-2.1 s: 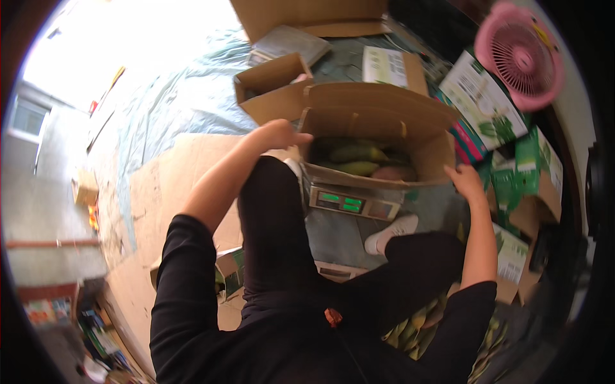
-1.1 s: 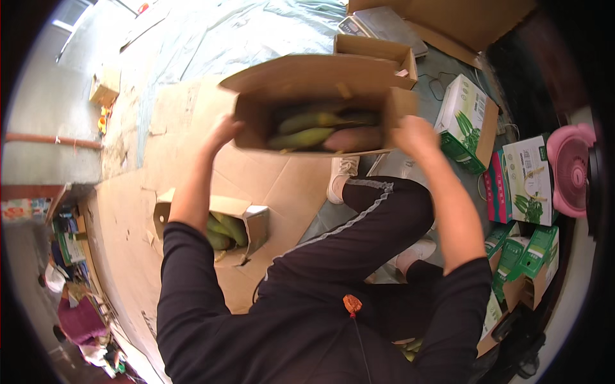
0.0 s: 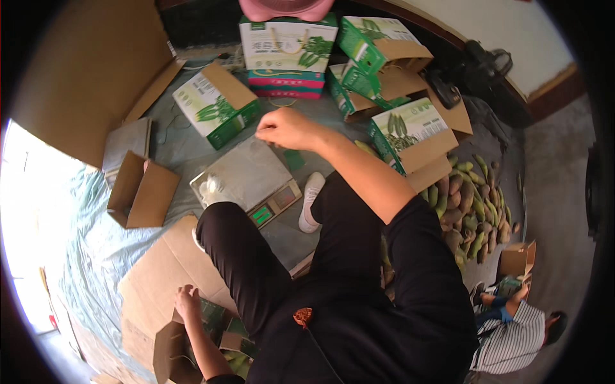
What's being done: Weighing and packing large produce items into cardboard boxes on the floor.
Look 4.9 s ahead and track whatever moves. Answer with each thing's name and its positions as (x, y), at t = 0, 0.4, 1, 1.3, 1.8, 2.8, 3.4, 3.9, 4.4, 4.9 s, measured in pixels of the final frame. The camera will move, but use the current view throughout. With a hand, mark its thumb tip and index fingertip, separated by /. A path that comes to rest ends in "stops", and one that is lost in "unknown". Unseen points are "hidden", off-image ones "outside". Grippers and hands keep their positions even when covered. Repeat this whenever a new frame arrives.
green printed cardboard box with radishes: (187, 341) (218, 330) (250, 322) (250, 322) (250, 322) (250, 322) (250, 322) hidden hidden hidden
green printed cardboard box with rope handles: (413, 139) (413, 139) (413, 139) (421, 141) (422, 136) (443, 137) (247, 105) (263, 164) (256, 173) (243, 172)
left hand: (197, 293)/(192, 290) (215, 318)/(212, 312) (219, 315)/(219, 317) (208, 292)/(209, 292) (153, 259)/(151, 254) (216, 173)/(219, 161) (211, 204)/(211, 185) (220, 220)/(220, 202) (223, 210)/(220, 201) (215, 208)/(211, 199)
right hand: (261, 135)/(264, 138) (382, 159)/(379, 162) (394, 180)/(392, 180) (410, 180)/(412, 179) (412, 163)/(416, 167) (447, 159)/(448, 152) (322, 139)/(317, 137) (277, 157)/(273, 145) (390, 228)/(389, 224) (409, 271)/(411, 265)

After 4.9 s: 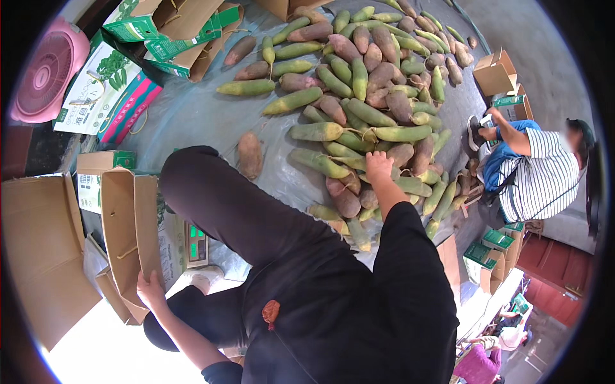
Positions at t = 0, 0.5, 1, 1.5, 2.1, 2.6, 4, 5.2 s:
green printed cardboard box with rope handles: (137, 235) (137, 233) (131, 236) (135, 240) (137, 239) (137, 240) (129, 246) (140, 235)
long green radish: (367, 165) (360, 144) (96, 172) (129, 243) hidden hidden hidden hidden
curved green radish: (410, 185) (410, 185) (410, 185) (410, 185) (410, 185) (393, 182) (85, 224) hidden
right hand: (372, 166)/(370, 158) (377, 159)/(377, 137) (159, 135)/(133, 107) (128, 235)/(125, 231) (159, 143)/(152, 128) (393, 176)/(396, 174) (118, 205)/(90, 186) (347, 115)/(346, 108)

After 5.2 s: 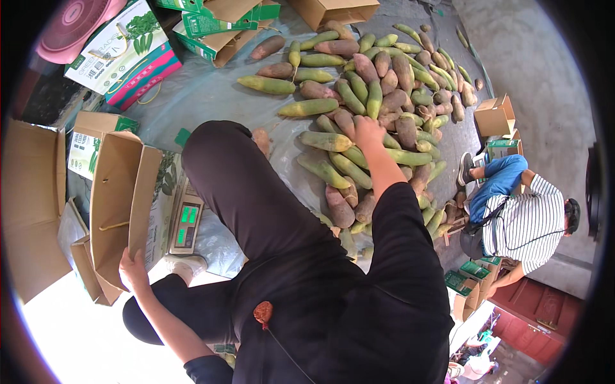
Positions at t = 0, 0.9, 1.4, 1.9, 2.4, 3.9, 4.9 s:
yellow-green radish: (408, 156) (406, 156) (372, 141) (194, 89) (105, 230) hidden (145, 202)
thick pale green radish: (325, 141) (325, 141) (325, 141) (325, 141) (325, 141) (327, 143) (318, 122)
left hand: (137, 253)/(132, 248) (135, 256)/(130, 253) (142, 254)/(136, 249) (144, 251)/(140, 245) (142, 251)/(135, 244) (137, 256)/(130, 253) (146, 254)/(146, 247)
right hand: (360, 129)/(360, 123) (376, 159)/(374, 158) (379, 125)/(382, 125) (255, 31)/(251, 36) (90, 215)/(94, 212) (342, 151)/(354, 135) (313, 111)/(313, 115)

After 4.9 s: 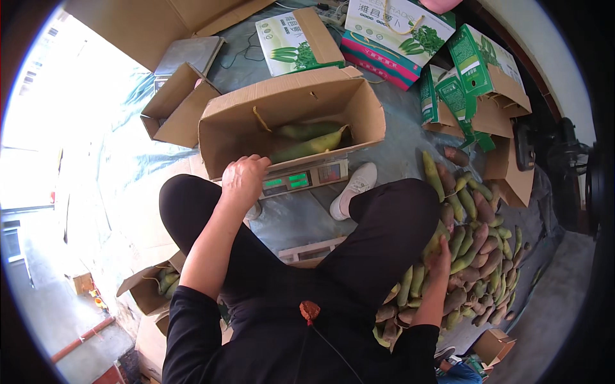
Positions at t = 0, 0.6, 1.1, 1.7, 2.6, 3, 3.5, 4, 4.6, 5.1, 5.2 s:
green printed cardboard box with rope handles: (291, 125) (284, 124) (294, 126) (291, 129) (291, 124) (285, 124) (279, 127) (297, 131) stops
thick pale green radish: (435, 242) (348, 117) (266, 144) stops
large green radish: (394, 265) (394, 265) (394, 265) (394, 265) (427, 211) (443, 176) (302, 120) hidden hidden hidden hidden
left hand: (260, 171)/(265, 167) (259, 171)/(264, 168) (258, 165)/(262, 159) (255, 163)/(255, 151) (261, 177)/(261, 172) (253, 183)/(259, 168) (255, 177)/(259, 171) (257, 171)/(258, 156) (253, 163)/(255, 141) (252, 160)/(252, 140) (257, 158)/(257, 139)
right hand: (444, 235)/(438, 235) (379, 106)/(382, 124) (394, 107)/(392, 99) (402, 259)/(410, 259) (410, 250)/(416, 245) (443, 205)/(457, 190) (341, 132)/(330, 101) (403, 137)/(406, 115) (391, 280)/(393, 282) (374, 270)/(379, 268) (376, 258)/(383, 254)

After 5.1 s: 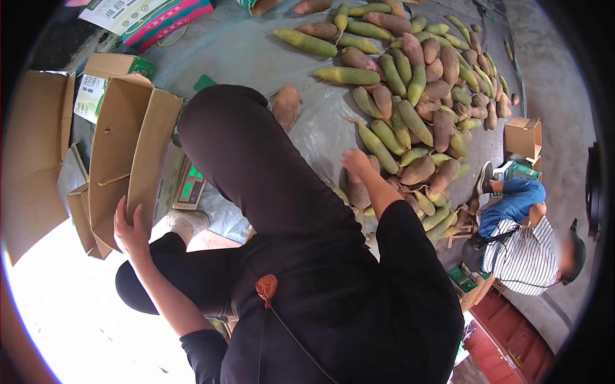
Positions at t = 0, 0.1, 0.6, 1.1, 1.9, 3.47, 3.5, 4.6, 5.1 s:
green printed cardboard box with rope handles: (135, 158) (137, 154) (134, 151) (119, 164) (118, 175) (145, 141) (170, 129) (117, 168) (116, 169)
large brown radish: (285, 108) (285, 108) hidden hidden (101, 133) (136, 168) stops
purple-red radish: (357, 188) (357, 188) (357, 188) hidden hidden (387, 187) (420, 191) hidden (235, 29)
left hand: (136, 208)/(123, 197) (136, 203)/(124, 193) (140, 209)/(126, 200) (144, 213)/(131, 209) (146, 212)/(135, 201) (149, 190)/(141, 181) (166, 173)/(159, 164) (144, 208)/(131, 200) (144, 208)/(133, 199)
right hand: (341, 163)/(345, 157) (332, 152)/(335, 143) (283, 109)/(273, 104) (295, 106)/(296, 98) (117, 136)/(75, 123) (386, 169)/(390, 164) (413, 170)/(418, 164) (354, 161)/(357, 155) (234, 39)/outside

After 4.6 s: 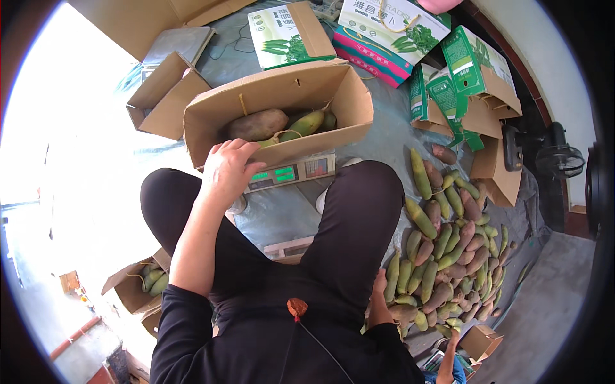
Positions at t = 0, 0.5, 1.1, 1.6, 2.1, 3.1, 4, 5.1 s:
purple-red radish: hidden (439, 156) (310, 85) (319, 121) stops
left hand: (260, 165)/(256, 147) (257, 164)/(255, 147) (254, 163)/(253, 149) (252, 157)/(249, 141) (255, 153)/(251, 138) (253, 152)/(249, 136) (257, 150)/(253, 134) (191, 128)/(179, 131)
right hand: (369, 272)/(374, 270) (445, 172)/(472, 154) (308, 87)/(308, 72) (349, 91)/(350, 69) (379, 242)/(377, 242) (360, 259)/(362, 259) (362, 254)/(362, 253) (378, 107)/(386, 117)

